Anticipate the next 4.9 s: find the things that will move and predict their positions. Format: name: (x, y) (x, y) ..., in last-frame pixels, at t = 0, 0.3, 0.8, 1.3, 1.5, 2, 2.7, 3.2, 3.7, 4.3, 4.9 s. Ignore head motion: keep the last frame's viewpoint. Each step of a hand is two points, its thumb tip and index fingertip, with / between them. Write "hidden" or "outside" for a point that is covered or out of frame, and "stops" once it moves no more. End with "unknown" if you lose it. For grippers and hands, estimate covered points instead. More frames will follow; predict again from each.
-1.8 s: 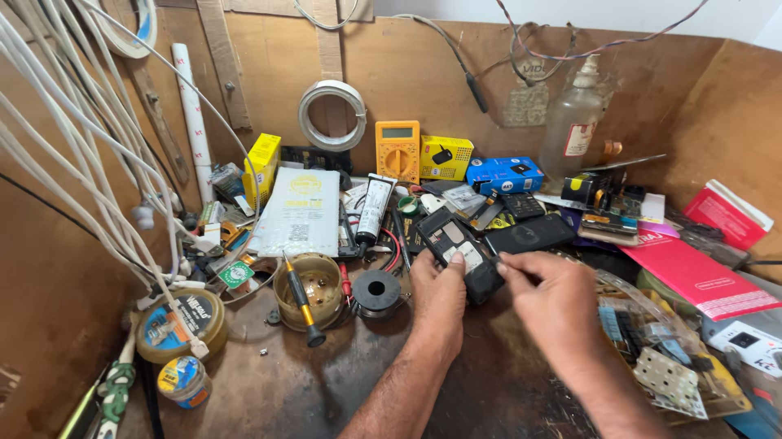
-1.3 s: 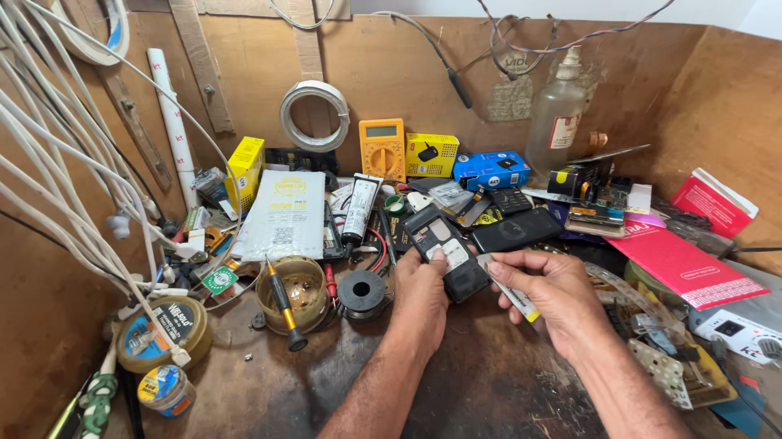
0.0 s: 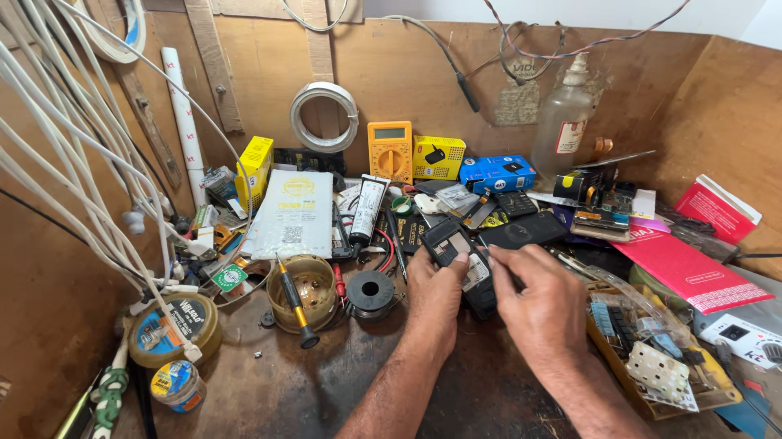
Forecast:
mobile phone body with blue circuit board: (464, 266) (461, 265) (461, 275) (467, 284) (472, 289) (471, 289) (471, 292) (472, 287) (462, 282) (464, 288) (467, 280)
flat metal pry tool: (484, 245) (482, 245) (511, 293) (513, 288) (499, 270) (484, 250) (508, 281) (524, 288) (512, 316) stops
black phone rear frame: (467, 268) (464, 268) (463, 277) (468, 287) (474, 290) (473, 292) (474, 294) (473, 290) (465, 286) (466, 290) (469, 284)
left hand: (464, 256)/(458, 242) (464, 258)/(457, 246) (459, 259)/(458, 247) (410, 234)/(456, 232) (419, 235)/(460, 236) (421, 235)/(461, 236) (417, 240)/(460, 240) (416, 234)/(460, 233) (415, 229)/(461, 232) (413, 229)/(467, 235) (434, 234)/(477, 246)
right hand: (493, 262)/(493, 249) (489, 268)/(487, 254) (492, 268)/(490, 261) (502, 260)/(499, 250) (495, 254)/(493, 242) (486, 255)/(488, 243) (487, 254)/(485, 249) (517, 248)/(512, 248) (472, 348)/(468, 291) (470, 353)/(467, 296) (468, 338)/(471, 292)

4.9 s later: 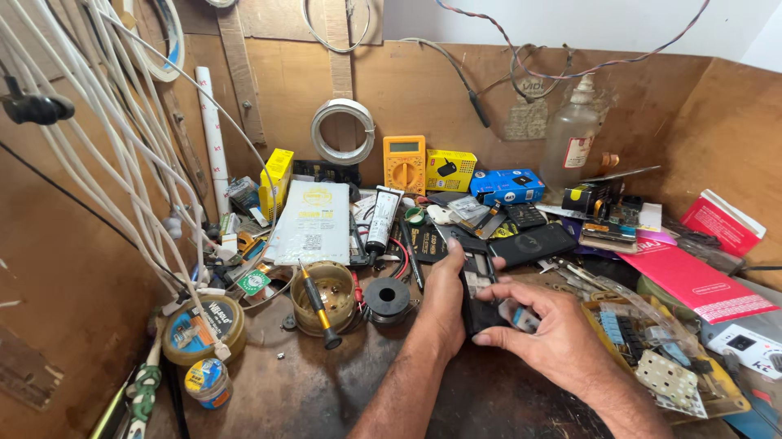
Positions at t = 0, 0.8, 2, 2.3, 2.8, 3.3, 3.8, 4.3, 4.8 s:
mobile phone body with blue circuit board: (479, 285) (489, 302) (489, 304) (483, 297) (486, 292) (483, 287) (480, 289) (479, 286) (476, 276)
flat metal pry tool: (522, 317) (524, 249) (546, 268) (553, 278) (522, 317) (583, 299) (565, 328) (565, 322) (566, 317)
black phone rear frame: (481, 289) (491, 302) (490, 304) (483, 298) (487, 294) (531, 272) (533, 310) (529, 322) (520, 335)
left hand: (447, 241)/(488, 254) (481, 247)/(509, 272) (481, 249)/(508, 280) (466, 244)/(503, 269) (457, 245)/(488, 242) (450, 246)/(484, 238) (446, 245)/(482, 233) (443, 244)/(483, 234) (439, 241)/(489, 240)
right hand: (481, 340)/(483, 297) (529, 256)/(524, 240) (516, 254)/(510, 253) (530, 246)/(531, 249) (476, 346)/(487, 297) (524, 321)/(541, 291) (503, 345)/(533, 315) (517, 318)/(540, 309) (500, 306)/(507, 292)

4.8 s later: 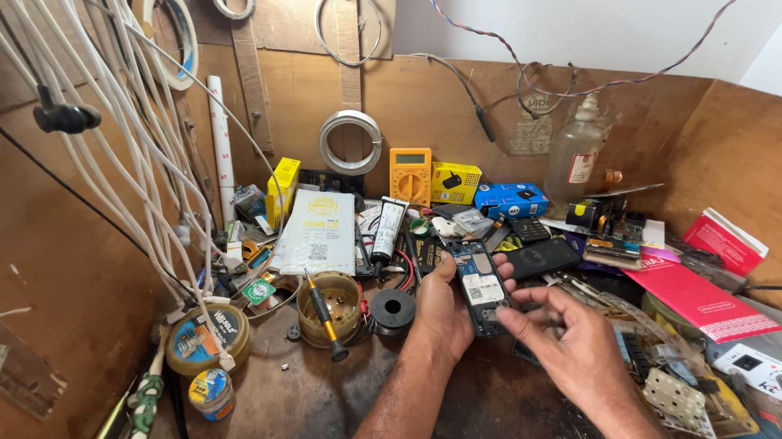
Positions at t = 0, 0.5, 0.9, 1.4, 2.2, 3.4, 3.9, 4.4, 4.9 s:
mobile phone body with blue circuit board: (481, 288) (479, 283) (481, 286) (485, 291) (483, 290) (488, 295) (489, 297) (490, 292) (508, 320)
flat metal pry tool: (571, 331) (571, 325) (544, 295) (526, 315) (499, 268) (527, 303) (531, 304) (538, 304) (586, 327)
left hand: (444, 252)/(494, 253) (438, 248)/(483, 242) (441, 250)/(480, 245) (446, 252)/(480, 248) (444, 251)/(477, 247) (452, 260)/(473, 257) (454, 259)/(475, 259) (452, 253)/(477, 252) (512, 275)/(513, 290)
right hand: (506, 319)/(512, 304) (519, 315)/(538, 288) (548, 291)/(538, 277) (515, 283)/(520, 269) (507, 281)/(512, 265) (504, 268)/(503, 261) (516, 270)/(509, 266) (531, 272)/(525, 272) (559, 260)/(549, 301)

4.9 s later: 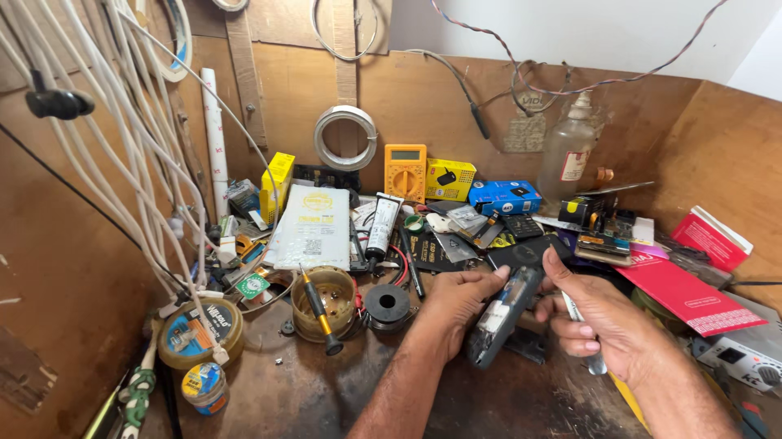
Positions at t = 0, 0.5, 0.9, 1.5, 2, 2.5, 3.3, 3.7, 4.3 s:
mobile phone body with blue circuit board: (502, 316) (526, 302) (493, 264) (465, 274) stops
flat metal pry tool: (579, 323) (596, 308) (560, 315) (520, 285) (501, 285) (498, 284) (513, 307) (529, 321) (501, 295)
left hand: (507, 271)/(507, 287) (460, 235)/(490, 258) (437, 240)/(481, 237) (424, 250)/(461, 242) (432, 248)/(462, 240) stops
right hand: (553, 256)/(543, 297) (562, 278)/(571, 288) (529, 284)/(529, 286) (525, 287)/(525, 274) (505, 296)/(512, 284) (500, 293)/(506, 282) (503, 291)/(506, 285) (509, 290)/(507, 284) (504, 302)/(507, 293)

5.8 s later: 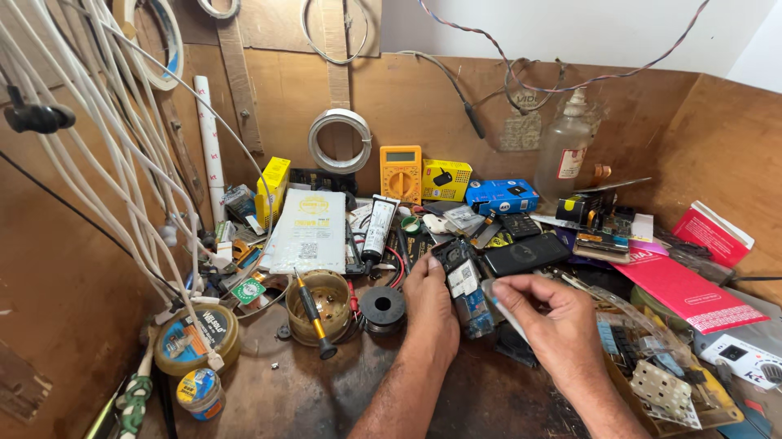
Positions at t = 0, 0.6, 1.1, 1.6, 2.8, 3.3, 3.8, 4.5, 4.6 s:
mobile phone body with blue circuit board: (466, 287) (476, 287) (467, 274) (471, 282) (464, 249) (528, 267) (550, 282) stops
flat metal pry tool: (507, 312) (541, 289) (529, 300) (578, 298) (588, 296) (588, 295) (611, 301) (619, 301) (619, 301)
phone front housing with keypad: hidden (478, 287) (473, 276) (516, 268) (524, 285) (550, 303) stops
left hand: (432, 257)/(444, 246) (434, 256)/(455, 248) (454, 260)/(479, 259) (441, 255)/(473, 249) (491, 270)/(457, 231) (523, 304)/(515, 236) (520, 288)/(514, 271) (495, 284)/(506, 282) (495, 287)/(504, 282)
right hand: (502, 292)/(497, 286) (492, 293)/(503, 294) (485, 289)/(499, 284) (553, 279)/(550, 275) (554, 286)/(561, 287) (553, 269)/(552, 270) (576, 271)/(574, 275) (582, 268)/(579, 270) (579, 267)/(577, 267)

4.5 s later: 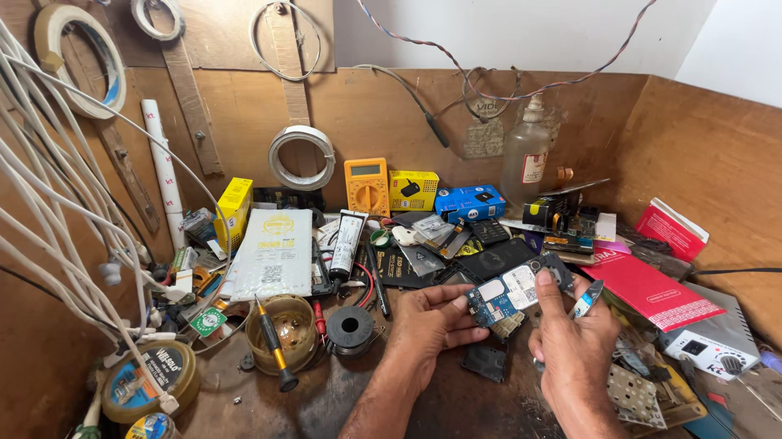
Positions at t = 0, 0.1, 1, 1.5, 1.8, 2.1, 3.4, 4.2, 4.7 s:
mobile phone body with blue circuit board: (519, 289) (516, 288) (516, 290) (463, 252) (444, 244) (452, 236) (430, 366) (449, 353) (448, 348)
flat metal pry tool: (580, 307) (580, 308) (579, 310) (522, 324) (491, 332) (483, 328) (500, 304) stops
phone front housing with keypad: (505, 323) (505, 323) (505, 323) (505, 323) (505, 323) (505, 323) (482, 305) (472, 302) (468, 300)
left hand: (462, 296)/(473, 291) (463, 298)/(472, 292) (464, 291)/(474, 290) (437, 267)/(440, 257) (421, 258)/(425, 250) (428, 251)/(433, 244) (407, 365)/(402, 349) (436, 384)/(418, 313) (425, 378)/(409, 307)
right hand: (543, 276)/(542, 277) (540, 276)/(539, 275) (536, 279)/(539, 274) (484, 306)/(505, 297) (460, 355)/(478, 311) (454, 342)/(474, 315) (485, 308)/(508, 294) (483, 307)/(494, 294) (481, 306)/(492, 295)

